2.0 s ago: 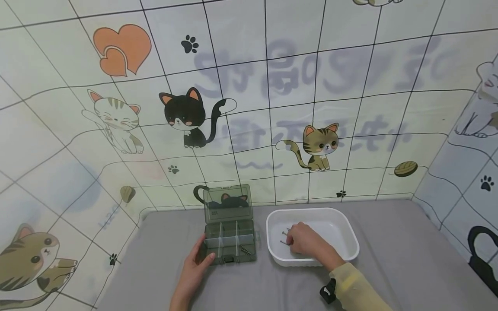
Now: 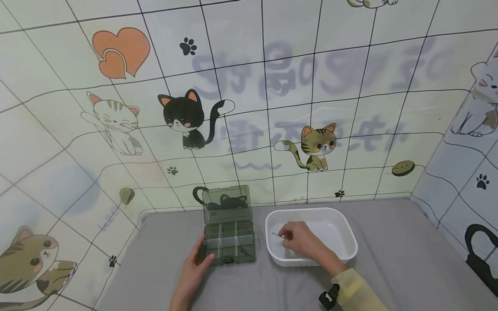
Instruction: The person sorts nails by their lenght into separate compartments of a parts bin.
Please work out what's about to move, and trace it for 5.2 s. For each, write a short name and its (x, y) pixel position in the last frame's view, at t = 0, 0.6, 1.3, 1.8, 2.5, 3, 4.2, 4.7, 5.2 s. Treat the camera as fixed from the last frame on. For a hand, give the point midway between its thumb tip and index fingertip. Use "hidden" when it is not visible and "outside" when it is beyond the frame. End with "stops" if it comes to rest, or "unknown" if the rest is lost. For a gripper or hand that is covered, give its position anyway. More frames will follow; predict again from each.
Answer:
long metal nail: (277, 235) (273, 234) (268, 234) (260, 236) (250, 234) (247, 238) (246, 250) stops
right hand: (286, 240) (282, 238) (276, 238) (267, 240) (259, 240) (253, 241) (288, 244) (296, 248) (297, 250)

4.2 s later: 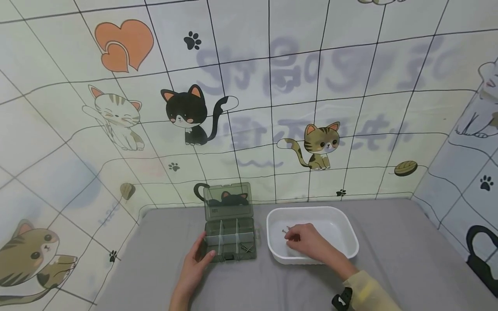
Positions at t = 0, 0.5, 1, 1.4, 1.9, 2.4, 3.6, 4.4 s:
metal nail: hidden hidden hidden hidden (301, 248) (301, 245) (291, 238) (281, 236)
right hand: (289, 242) (297, 247) (298, 248) (298, 244) (303, 249) (303, 249) (294, 239) (285, 237)

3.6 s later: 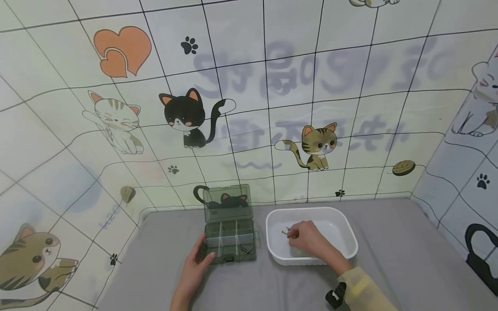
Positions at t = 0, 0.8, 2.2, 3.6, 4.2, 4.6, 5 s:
metal nail: (290, 238) (280, 237) (261, 236) (237, 239) (227, 241) hidden hidden
right hand: (293, 240) (284, 238) (265, 238) (241, 241) (231, 241) (236, 239) (248, 239)

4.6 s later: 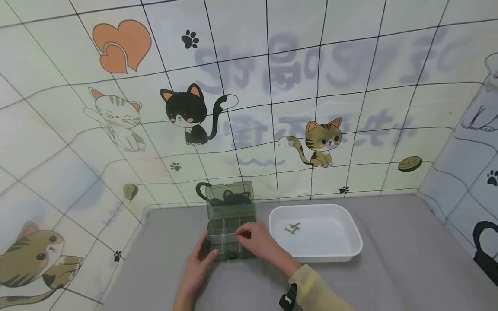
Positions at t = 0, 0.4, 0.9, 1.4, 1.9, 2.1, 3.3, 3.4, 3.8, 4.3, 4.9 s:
right hand: (239, 237) (251, 236) (272, 231) (290, 229) (300, 228) (301, 228) (296, 230) (297, 229) (299, 229) (299, 231) (299, 226)

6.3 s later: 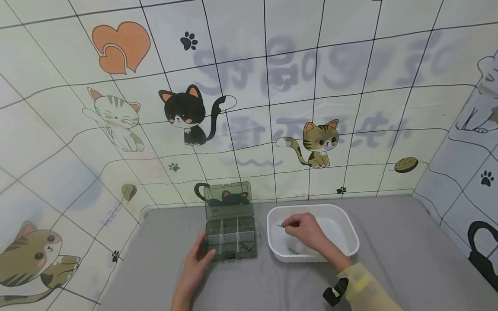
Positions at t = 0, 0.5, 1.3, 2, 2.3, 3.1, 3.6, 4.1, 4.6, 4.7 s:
metal nail: (280, 226) (271, 231) (259, 235) (249, 241) (246, 243) (244, 242) (238, 241) (232, 239) hidden hidden
right hand: (289, 228) (279, 233) (267, 238) (256, 243) (253, 245) (251, 243) (245, 242) (239, 240) stops

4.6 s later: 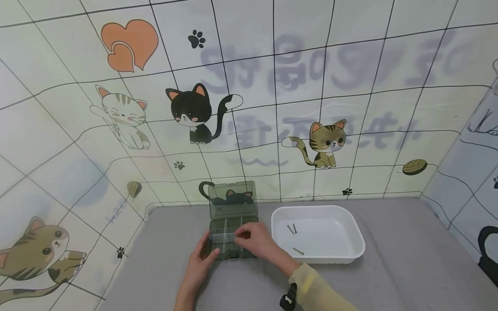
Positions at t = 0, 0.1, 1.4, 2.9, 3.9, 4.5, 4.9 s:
short metal nail: (295, 228) (295, 228) (295, 228) (296, 228) (288, 225) (279, 223) (275, 223)
right hand: (238, 238) (240, 238) (295, 220) (301, 232) (292, 228) (283, 225) (279, 225)

